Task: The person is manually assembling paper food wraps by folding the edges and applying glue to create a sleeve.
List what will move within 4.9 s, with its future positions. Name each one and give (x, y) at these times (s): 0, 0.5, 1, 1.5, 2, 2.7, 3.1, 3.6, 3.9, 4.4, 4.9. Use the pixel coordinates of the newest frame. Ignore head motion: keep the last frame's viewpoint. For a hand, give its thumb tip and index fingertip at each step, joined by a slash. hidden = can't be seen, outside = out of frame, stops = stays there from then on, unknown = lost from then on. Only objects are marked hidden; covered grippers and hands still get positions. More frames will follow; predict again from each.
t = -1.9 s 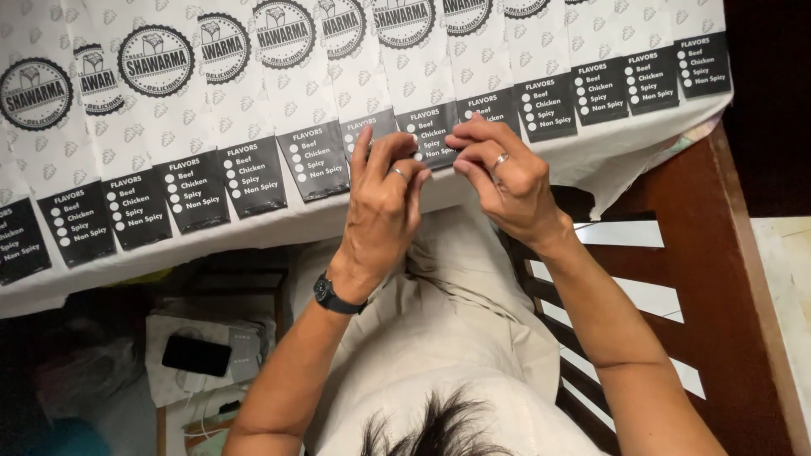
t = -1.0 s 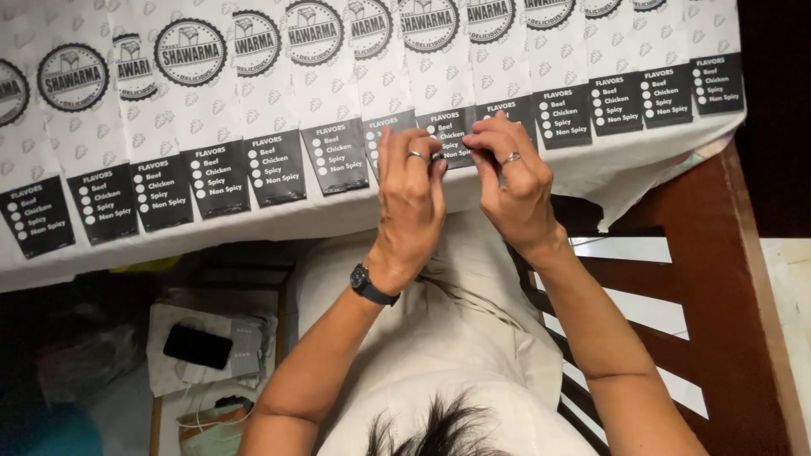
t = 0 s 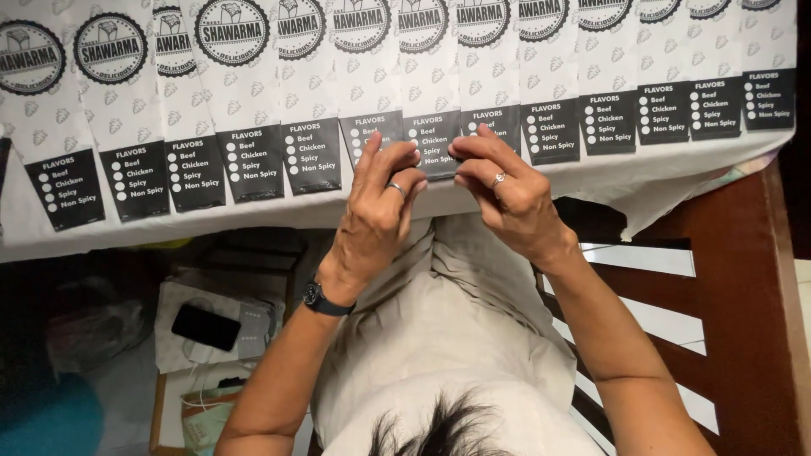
left hand: (428, 178)/(421, 178) (421, 168)/(412, 168) (439, 163)/(423, 158) (368, 186)/(361, 163) (366, 186)/(358, 183) (362, 172)/(352, 167) (374, 163)/(356, 155) (312, 196)/(299, 179) (308, 197)/(297, 183) (294, 191)/(288, 192) (306, 172)/(282, 176)
right hand: (453, 173)/(456, 172) (443, 159)/(455, 151) (455, 157)/(452, 149) (389, 186)/(381, 168) (389, 183)/(391, 178) (373, 168)/(384, 156) (383, 166)/(380, 158) (339, 188)/(320, 173) (327, 191)/(324, 186) (326, 184)/(330, 190) (303, 176)/(306, 164)

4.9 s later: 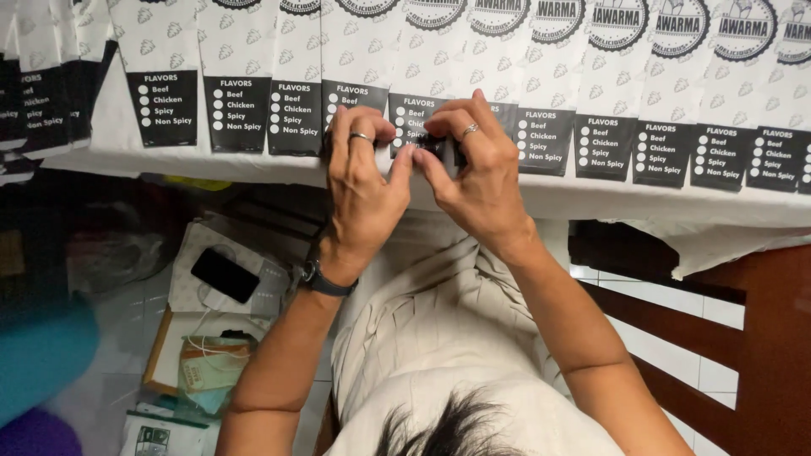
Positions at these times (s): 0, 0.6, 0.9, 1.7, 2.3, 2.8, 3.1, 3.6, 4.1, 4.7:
left hand: (410, 142)/(390, 140) (396, 136)/(393, 125) (354, 161)/(346, 146) (343, 160)/(338, 155) (341, 141)/(329, 151) (331, 136)/(325, 117) (357, 139)/(326, 112) (285, 150)/(279, 135) (281, 157)/(275, 143) (270, 157)/(274, 153)
right hand: (417, 145)/(428, 133) (427, 151)/(428, 139) (446, 142)/(446, 130) (366, 162)/(372, 162) (369, 147)/(379, 155) (373, 151)/(366, 135) (371, 150)/(366, 132) (362, 147)/(333, 133) (306, 157)/(303, 145) (313, 154)/(311, 155)

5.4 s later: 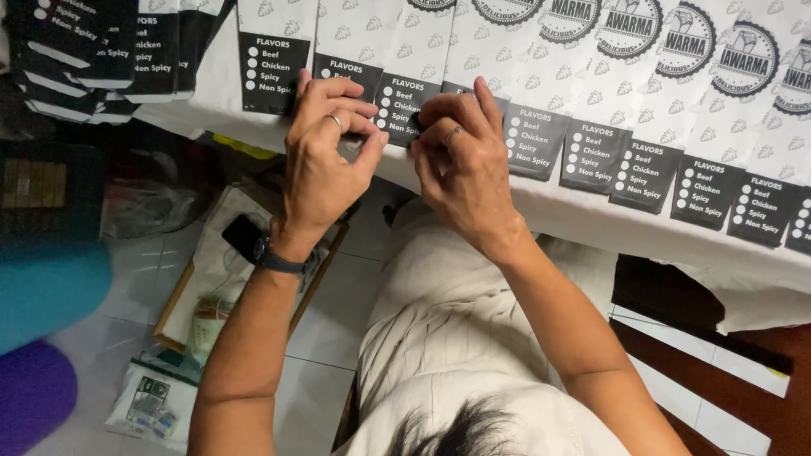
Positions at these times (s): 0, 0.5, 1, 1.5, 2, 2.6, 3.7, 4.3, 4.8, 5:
shawarma paper sleeve: (355, 30) (355, 30) (355, 30) (355, 24) (356, 28) (353, 32) (373, 21) stops
left hand: (387, 130)/(370, 136) (382, 123)/(363, 114) (370, 120)/(368, 116) (319, 128)/(319, 103) (316, 127)/(307, 128) (311, 113)/(296, 96) (250, 121)/(233, 81) (244, 113)/(241, 86) (253, 101)/(242, 107) (250, 106)/(222, 93)
right hand: (418, 139)/(426, 147) (422, 144)/(429, 136) (436, 146)/(422, 122) (341, 139)/(341, 117) (353, 130)/(355, 135) (351, 127)/(350, 111) (382, 135)/(354, 90) (284, 119)/(280, 106) (296, 108)/(296, 118) (300, 113)/(301, 112)

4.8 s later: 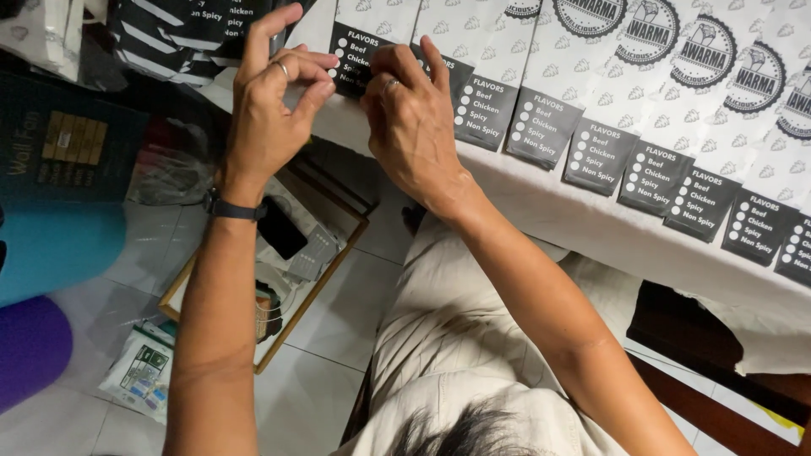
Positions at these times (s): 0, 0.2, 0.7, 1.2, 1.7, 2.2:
shawarma paper sleeve: (375, 16) (376, 17) outside outside outside outside
left hand: (334, 79)/(324, 83) (330, 83)/(311, 66) (321, 75)/(308, 47) (320, 68)/(311, 41) (327, 72)/(317, 43) (420, 88)/(397, 63)
right hand: (373, 91)/(372, 101) (374, 97)/(377, 96) (386, 92)/(372, 74) (377, 86)/(369, 62) (386, 106)/(368, 61) (518, 164)/(524, 166)

